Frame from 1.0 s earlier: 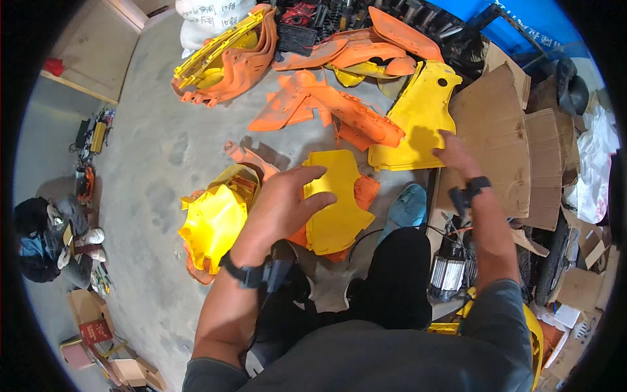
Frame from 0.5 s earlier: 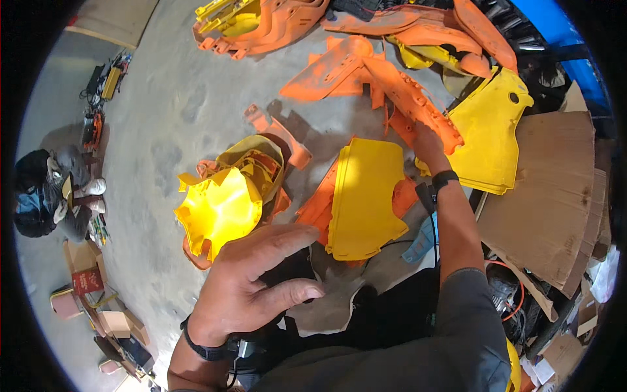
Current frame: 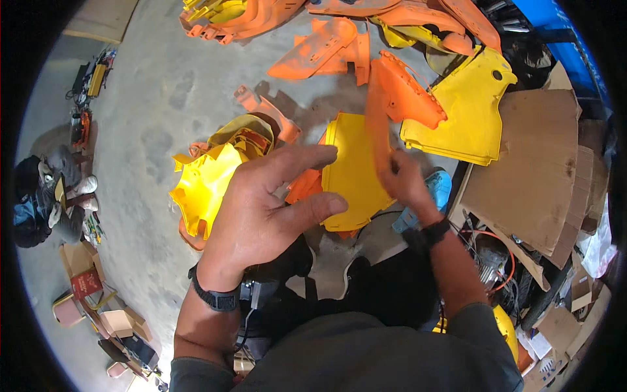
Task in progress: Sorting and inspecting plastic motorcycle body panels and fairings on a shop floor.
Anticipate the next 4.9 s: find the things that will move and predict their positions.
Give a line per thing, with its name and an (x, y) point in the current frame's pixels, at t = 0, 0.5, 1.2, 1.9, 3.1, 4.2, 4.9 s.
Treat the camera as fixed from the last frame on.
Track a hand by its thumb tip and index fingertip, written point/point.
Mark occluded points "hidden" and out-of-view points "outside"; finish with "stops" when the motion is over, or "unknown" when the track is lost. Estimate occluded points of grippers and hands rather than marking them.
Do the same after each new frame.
long orange side panel: (379, 125) (356, 171) (356, 171) hidden hidden hidden hidden
curved bright orange cover: (407, 93) (407, 93) (421, 107) (346, 169) (335, 180) stops
long orange side panel: (313, 51) (313, 51) (313, 51) (313, 51) (313, 51) (388, 118) (367, 164)
left hand: (334, 215)/(328, 161) (336, 222)/(328, 172) (324, 216)/(314, 168) (336, 197)/(339, 154) (311, 248)/(310, 184) (352, 183)/(342, 145) (336, 152)/(332, 128)
right hand: (384, 166)/(388, 164) (417, 134)/(426, 118) (442, 129)/(446, 128) (367, 206)/(373, 203) (303, 96)/(308, 71) (412, 164)/(409, 163) (389, 201)/(388, 193)

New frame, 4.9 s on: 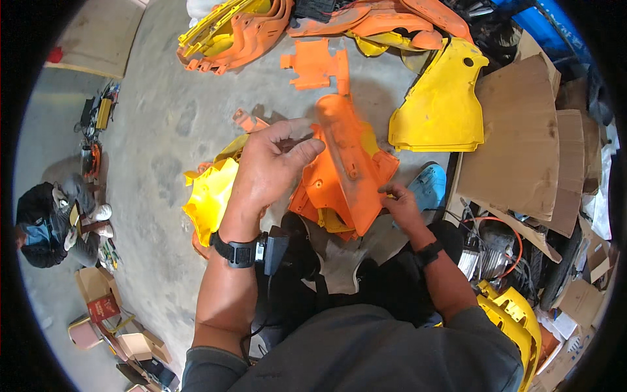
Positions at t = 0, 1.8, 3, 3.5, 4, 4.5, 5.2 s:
long orange side panel: (351, 162) (280, 101) (264, 97) (263, 86) (215, 155) (172, 328) (202, 364)
small blue plastic fairing: (427, 187) (426, 188) (352, 162) (366, 162) (345, 170) stops
left hand: (313, 149)/(309, 131) (296, 116)/(283, 102) (263, 97)/(255, 91) (276, 96)/(268, 91) (224, 183)/(214, 168) (171, 337)/(160, 331) (200, 376)/(192, 373)
right hand: (382, 198)/(380, 190) (419, 212)/(417, 213) (345, 203)/(343, 192) (337, 202)/(336, 187) (399, 221)/(403, 208) (466, 185)/(468, 178) (475, 146)/(475, 152)

